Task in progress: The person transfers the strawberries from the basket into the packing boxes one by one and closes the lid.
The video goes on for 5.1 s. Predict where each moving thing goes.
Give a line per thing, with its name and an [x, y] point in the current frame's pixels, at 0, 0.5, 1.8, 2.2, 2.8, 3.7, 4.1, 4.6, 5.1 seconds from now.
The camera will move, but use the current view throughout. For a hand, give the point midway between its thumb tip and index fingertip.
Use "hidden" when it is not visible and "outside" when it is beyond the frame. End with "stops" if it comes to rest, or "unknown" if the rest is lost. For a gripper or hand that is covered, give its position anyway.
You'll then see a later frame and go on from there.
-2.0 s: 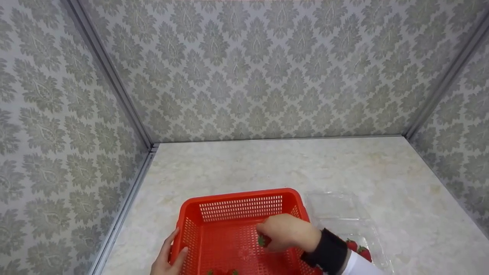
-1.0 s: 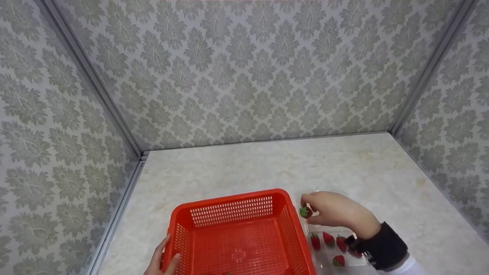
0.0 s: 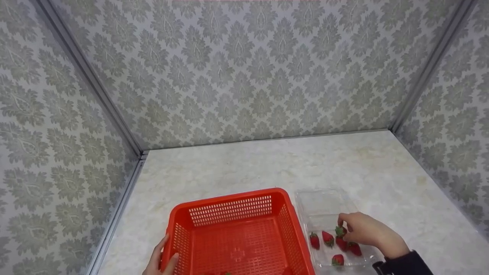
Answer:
red strawberry: hidden hidden hidden hidden hidden hidden [234, 242] [281, 215] [318, 225]
right hand: [336, 231] [336, 229] [236, 216] [205, 265] outside unknown

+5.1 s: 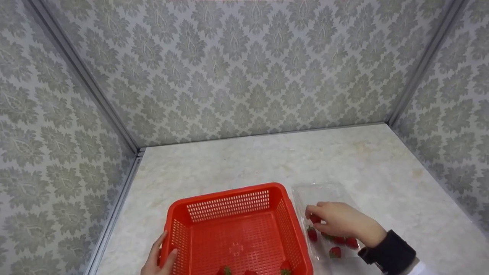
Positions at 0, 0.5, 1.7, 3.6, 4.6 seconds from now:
red strawberry: [315, 218] [323, 237] hidden [321, 241] [321, 241]
red strawberry: [224, 271] [224, 271] [224, 271] [219, 268] [294, 209]
right hand: [306, 221] [314, 238] [248, 216] [213, 274] [283, 212]

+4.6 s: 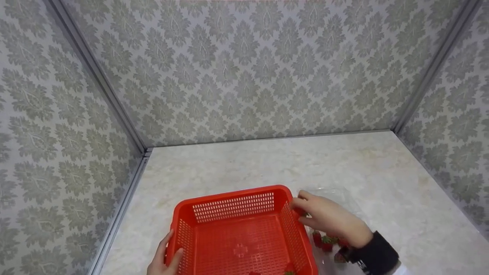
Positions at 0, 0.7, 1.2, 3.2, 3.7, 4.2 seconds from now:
red strawberry: [301, 212] [327, 231] [329, 232] [323, 231] stops
red strawberry: [254, 273] [254, 273] [254, 273] hidden hidden [251, 263]
right hand: [289, 214] [316, 234] [318, 234] unknown

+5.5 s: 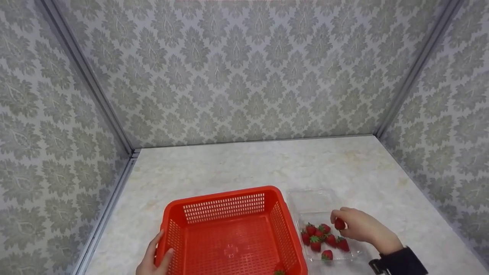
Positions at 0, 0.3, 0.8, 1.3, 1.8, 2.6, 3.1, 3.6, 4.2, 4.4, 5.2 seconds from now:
red strawberry: hidden hidden hidden outside outside outside outside [215, 271] [271, 222] [298, 220] [312, 249]
right hand: [332, 227] [333, 230] [331, 227] [311, 209] [240, 242] outside outside outside [265, 228] [290, 224] [306, 251]

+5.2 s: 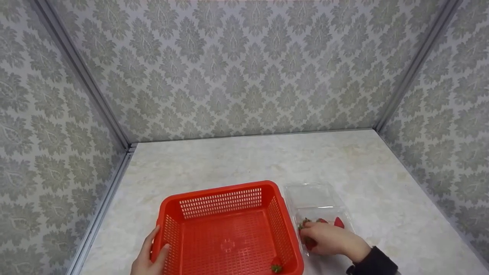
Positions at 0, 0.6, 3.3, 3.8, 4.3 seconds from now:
red strawberry: [276, 264] [276, 264] hidden hidden [271, 222]

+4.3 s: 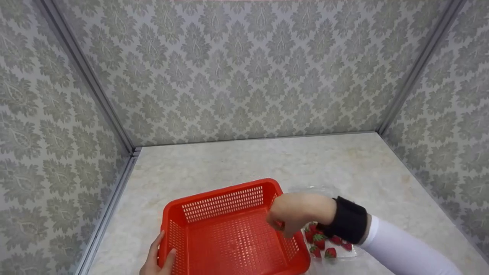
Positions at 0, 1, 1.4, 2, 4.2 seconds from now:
red strawberry: [280, 225] [326, 229] stops
right hand: [282, 229] [321, 234] [320, 225] [265, 206] unknown

